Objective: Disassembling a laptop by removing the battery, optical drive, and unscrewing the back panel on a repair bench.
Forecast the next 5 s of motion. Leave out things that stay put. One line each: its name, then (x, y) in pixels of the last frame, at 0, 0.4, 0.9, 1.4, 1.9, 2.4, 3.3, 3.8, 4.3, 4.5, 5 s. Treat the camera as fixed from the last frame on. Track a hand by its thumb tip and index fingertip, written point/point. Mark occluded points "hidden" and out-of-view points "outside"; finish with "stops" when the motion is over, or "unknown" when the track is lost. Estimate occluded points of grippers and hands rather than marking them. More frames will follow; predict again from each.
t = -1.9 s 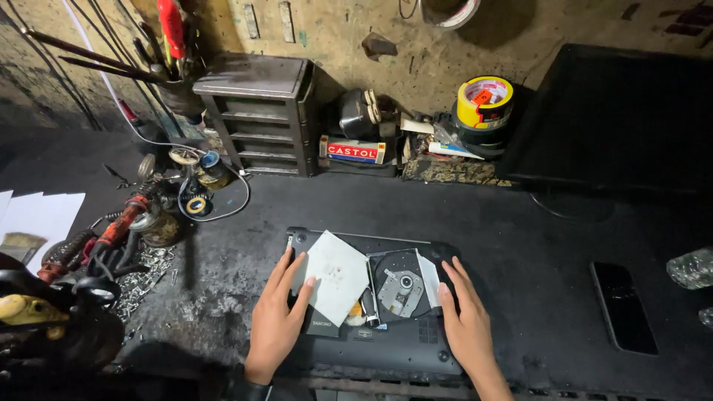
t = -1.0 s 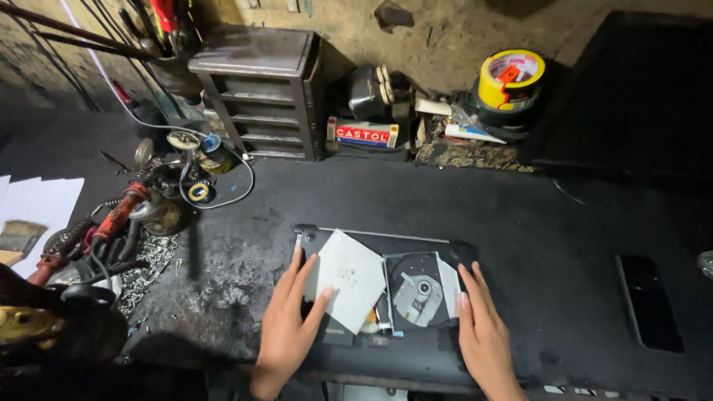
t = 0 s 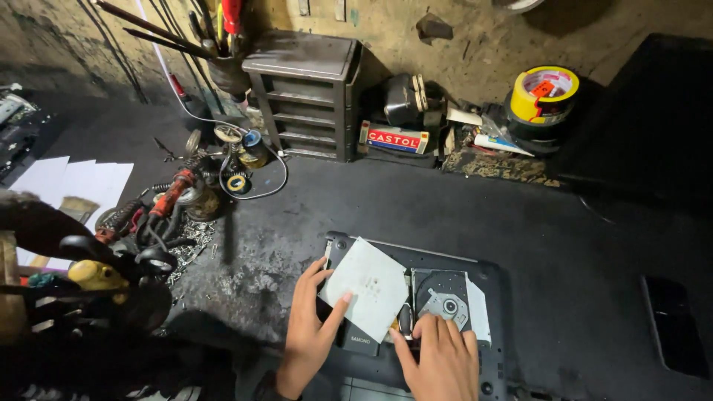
silver metal drive cover plate: (367, 287) (357, 285) (351, 273) (349, 276) (349, 276) (356, 277) (337, 261) (333, 259) (321, 257) (320, 256) (331, 256)
black and white screwdriver: (405, 319) (409, 306) (426, 302) (401, 302) (387, 303) (495, 298) (506, 301) (513, 304) stops
small orange brush: (394, 324) (394, 324) (394, 324) (394, 324) (394, 324) (394, 324) (394, 324) (394, 324) (376, 330) (370, 348) (548, 304)
left hand: (347, 296)/(335, 273) (335, 291)/(326, 272) (323, 277)/(315, 263) (324, 282)/(314, 269) (324, 284)/(314, 273) (322, 286)/(312, 270) (308, 281)/(303, 260) (309, 280)/(302, 262) (306, 280)/(293, 261) stops
right hand: (394, 334)/(419, 344) (403, 329)/(423, 343) (429, 321)/(428, 336) (400, 328)/(411, 335) (388, 337)/(402, 341) (515, 324)/(506, 295) (509, 325)/(507, 306) (365, 369)/(372, 327) (373, 379)/(374, 375) (389, 390)/(377, 389) (563, 323)/(569, 322)

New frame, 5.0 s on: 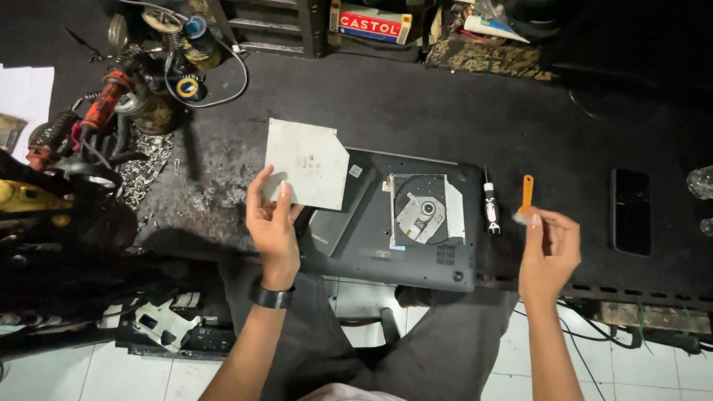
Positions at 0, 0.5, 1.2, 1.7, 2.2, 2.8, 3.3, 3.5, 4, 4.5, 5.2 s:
silver metal drive cover plate: (305, 164) (364, 102) (391, 115) stops
open optical disc drive: (426, 212) (426, 212) (426, 212) (426, 212) (426, 211) (443, 210) (464, 151) (475, 122) (464, 128) stops
dark grey screwdriver bit case: (338, 212) (338, 212) (338, 212) (338, 212) (338, 212) (338, 212) (338, 212) (338, 212) (338, 212) (338, 212) (357, 208)
left hand: (282, 189)/(269, 172) (338, 101)/(343, 95) (377, 112)/(356, 102) (353, 207)/(347, 170) (345, 208)/(341, 183) (342, 203)/(342, 187) (338, 200)/(342, 189) (336, 196)/(341, 190) (337, 196)/(342, 195) (337, 197)/(341, 197) (364, 208)/(317, 165)
right hand: (535, 217)/(541, 216) (510, 220)/(514, 213) (515, 220)/(517, 214) (510, 215)/(508, 214) (460, 201)/(465, 208) (480, 202)/(477, 197) (504, 152)/(497, 147) (513, 121)/(510, 118) (494, 122)/(491, 120) (496, 133)/(495, 120) (488, 231)/(499, 213)

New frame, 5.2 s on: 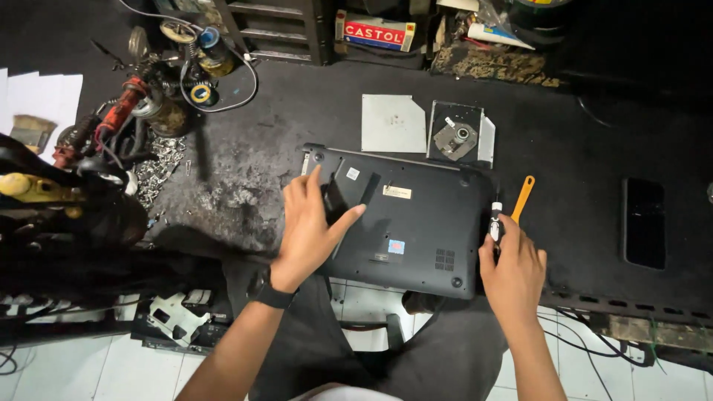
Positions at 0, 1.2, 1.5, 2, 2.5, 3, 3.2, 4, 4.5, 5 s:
dark grey screwdriver bit case: (339, 206) (397, 255) (383, 268) (385, 310) (385, 316) (388, 333) (390, 335) (390, 327) (379, 342) (380, 346)
left hand: (363, 210)/(319, 168) (406, 243)/(384, 198) (388, 248)/(372, 214) (406, 301)/(405, 272) (406, 321)/(403, 270) (396, 343)/(396, 303) (400, 332)/(403, 308) (396, 327)/(405, 304) (396, 318)/(395, 301) (405, 300)/(405, 259)
right hand: (490, 238)/(501, 220) (498, 243)/(504, 230) (496, 244)/(504, 231) (488, 257)/(474, 254) (439, 265)/(433, 274) (467, 244)/(458, 261) (462, 237)/(446, 250) (467, 231)/(441, 239) (430, 272)/(422, 257) (414, 309)/(404, 292)

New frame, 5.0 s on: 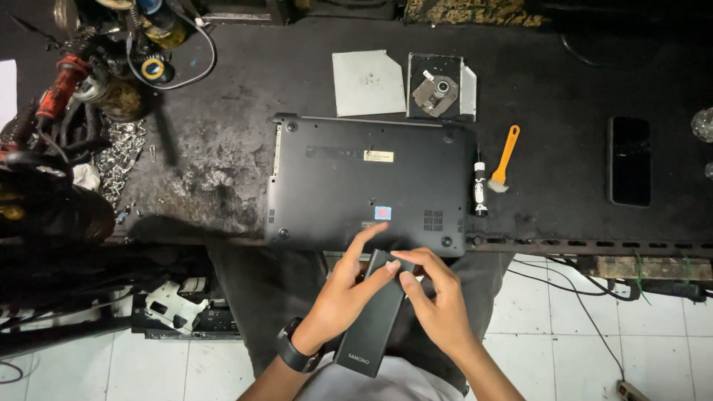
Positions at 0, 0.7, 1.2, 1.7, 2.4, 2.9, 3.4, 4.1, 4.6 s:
dark grey screwdriver bit case: (373, 313) (345, 289) (226, 134) (246, 95) (262, 99) stops
small metal screwdriver bit: (370, 151) (370, 151) (370, 151) (370, 151) (359, 148) (352, 146) hidden hidden (311, 96)
left hand: (394, 265)/(390, 224) (358, 249)/(361, 230) (219, 85)/(210, 66) (277, 57)/(263, 39) (374, 160)/(356, 148) (346, 131)/(334, 134) (357, 131)/(341, 126) (330, 86)/(326, 81) (424, 87)/(418, 73)
right hand: (404, 273)/(392, 257) (433, 251)/(420, 238) (483, 181)/(482, 179) (483, 185)/(480, 183) (482, 183)/(482, 184) (482, 186)/(481, 184) (482, 186)/(481, 184) (483, 183)/(480, 185) (489, 183)/(484, 190)

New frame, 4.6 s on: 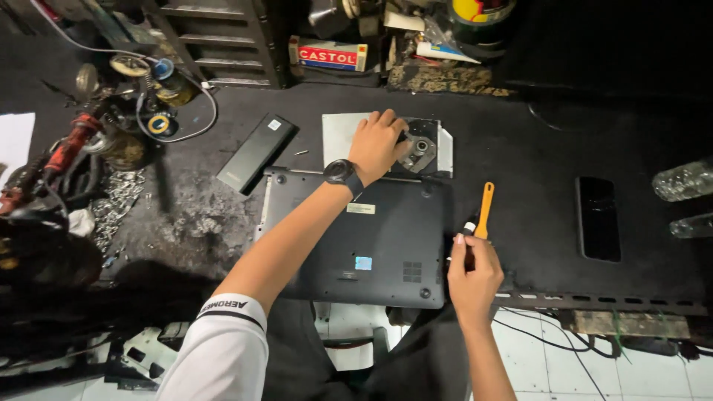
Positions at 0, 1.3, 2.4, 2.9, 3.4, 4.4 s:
left hand: (406, 144)/(401, 132) (376, 180)/(374, 180) (358, 153)/(354, 145) unknown

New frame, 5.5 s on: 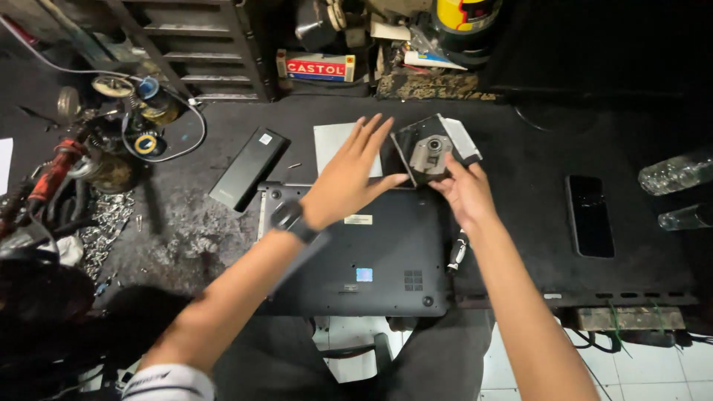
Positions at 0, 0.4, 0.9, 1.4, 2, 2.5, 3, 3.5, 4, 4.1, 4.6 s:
open optical disc drive: (435, 150) (446, 142) (427, 135) (418, 147) (432, 149) (414, 214) (375, 246) (370, 244) stops
left hand: (404, 182)/(390, 120) (337, 218)/(329, 188) (338, 218)/(328, 190) (337, 218)/(328, 190) (338, 218)/(328, 190) (336, 215)/(329, 188) (346, 235)/(342, 217) (345, 231)/(341, 215) stops
right hand: (448, 154)/(452, 158) (457, 142)/(465, 141) (443, 150)/(438, 138) (445, 162)/(426, 145) (455, 162)/(441, 145) (436, 220)/(434, 214) (407, 274)/(406, 287) (407, 173)/(386, 160) (404, 168)/(384, 161) (404, 168)/(384, 161) (406, 165)/(387, 154)

